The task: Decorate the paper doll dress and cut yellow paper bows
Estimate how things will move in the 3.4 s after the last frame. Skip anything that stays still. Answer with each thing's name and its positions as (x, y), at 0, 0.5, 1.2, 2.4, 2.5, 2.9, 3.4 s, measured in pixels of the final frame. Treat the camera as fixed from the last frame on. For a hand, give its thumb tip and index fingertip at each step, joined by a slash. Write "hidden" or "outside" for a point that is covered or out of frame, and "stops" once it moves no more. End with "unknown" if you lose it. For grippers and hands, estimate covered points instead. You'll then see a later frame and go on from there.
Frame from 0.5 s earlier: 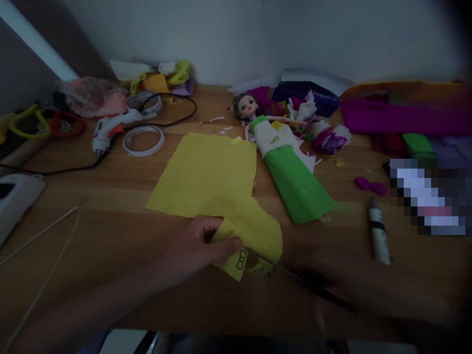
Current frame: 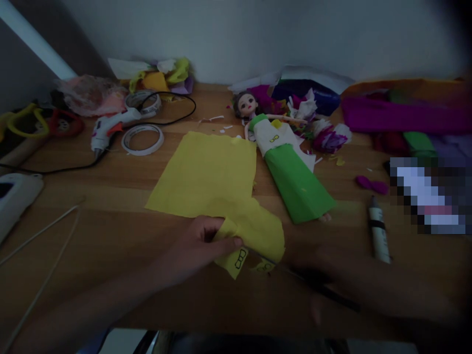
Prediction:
large yellow paper sheet: (218, 185) (217, 185) (211, 179) (192, 180) stops
black scissors: hidden (304, 275) (274, 279) (235, 281) (235, 281) (234, 287) (236, 280)
small yellow paper bow cutout: (240, 260) (241, 259) (237, 229) (225, 231) stops
left hand: (245, 242)/(247, 249) (246, 241)/(247, 249) (224, 211)/(215, 218) (211, 221)/(197, 233) (210, 221)/(198, 232) (216, 227)/(204, 237) (211, 225)/(199, 235)

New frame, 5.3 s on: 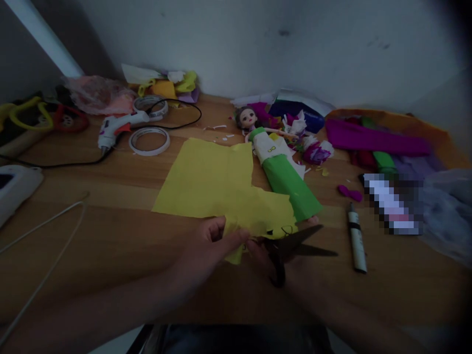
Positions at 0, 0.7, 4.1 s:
large yellow paper sheet: (220, 187) (220, 185) (219, 162)
black scissors: (284, 249) (281, 248) (301, 222)
small yellow paper bow cutout: (249, 239) (248, 240) (264, 224)
left hand: (254, 229)/(250, 239) (252, 229)/(251, 236) (262, 226)/(256, 226)
right hand: (244, 245)/(246, 252) (242, 250)/(244, 252) (261, 226)/(265, 231)

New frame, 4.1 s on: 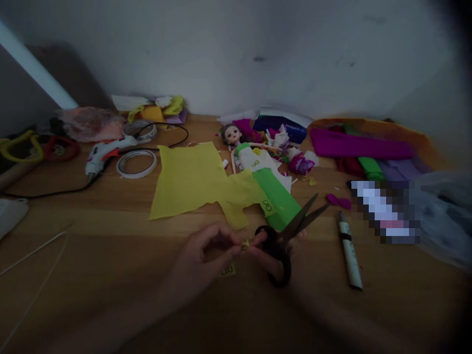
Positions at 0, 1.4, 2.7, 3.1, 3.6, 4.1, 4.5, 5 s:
black scissors: (282, 241) (252, 273) (254, 273) (261, 278) (262, 280) (260, 277) stops
small yellow paper bow cutout: (246, 245) (233, 238) (229, 238) (230, 242) (229, 245) (228, 243) stops
left hand: (242, 248)/(237, 248) (235, 240)/(227, 246) (231, 238)/(221, 243) (233, 244)/(221, 248) (231, 250)/(219, 251) (231, 246)/(219, 250) stops
right hand: (243, 247)/(249, 251) (248, 294)/(254, 309) (249, 291)/(247, 312) (263, 309)/(257, 318) (262, 311)/(259, 322) (266, 299)/(252, 315) (262, 294)/(254, 312) (257, 292)/(257, 318)

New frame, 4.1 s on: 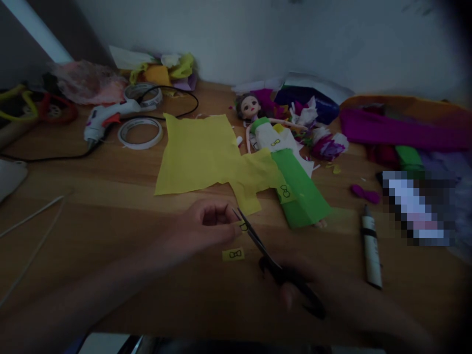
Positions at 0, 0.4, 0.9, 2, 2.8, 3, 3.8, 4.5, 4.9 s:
black scissors: (273, 265) (272, 264) (273, 263) (274, 255) stops
small yellow paper bow cutout: (242, 227) (242, 226) (241, 226) (237, 209) (235, 209) (238, 213) stops
left hand: (246, 231)/(231, 234) (247, 232)/(229, 235) (245, 230)/(228, 233) (238, 208)/(230, 214) (237, 206)/(227, 215) (238, 210)/(226, 218) stops
right hand: (279, 289)/(262, 303) (275, 283)/(263, 299) (271, 281)/(267, 306) (269, 277)/(264, 292) (271, 286)/(274, 299) (271, 287)/(273, 300) (265, 279)/(267, 300) (265, 280)/(270, 299) (266, 283)/(270, 297)

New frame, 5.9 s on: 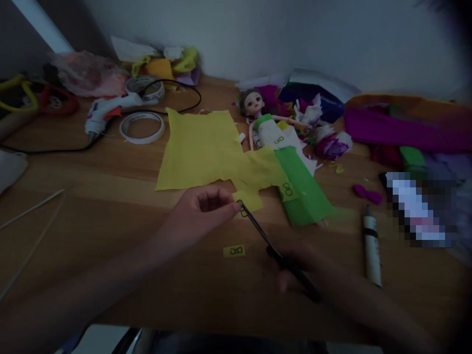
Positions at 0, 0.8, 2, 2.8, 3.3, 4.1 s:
small yellow paper bow cutout: (242, 208) (243, 207) (247, 214) (248, 216) (243, 217) (244, 215)
left hand: (242, 208)/(232, 212) (245, 205)/(233, 213) (248, 214)/(236, 216) stops
right hand: (265, 276)/(268, 293) (270, 272)/(269, 292) (276, 282)/(273, 300) (271, 282)/(270, 299) (268, 282)/(264, 299) (264, 283)/(267, 298)

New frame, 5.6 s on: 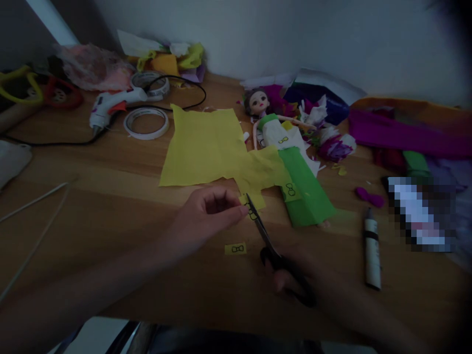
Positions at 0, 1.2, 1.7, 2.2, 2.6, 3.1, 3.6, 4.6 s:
left hand: (252, 210)/(239, 215) (251, 208)/(242, 212) (248, 206)/(240, 210) (252, 214)/(243, 215) (253, 217)/(243, 219) (254, 216)/(243, 219) (251, 219)/(243, 221) (254, 218)/(246, 224)
right hand: (261, 272)/(273, 295) (259, 270)/(281, 289) (267, 282)/(267, 292) (269, 278)/(270, 290) (270, 279)/(270, 293) (268, 277)/(275, 291) (271, 278)/(266, 294) (272, 276)/(271, 292)

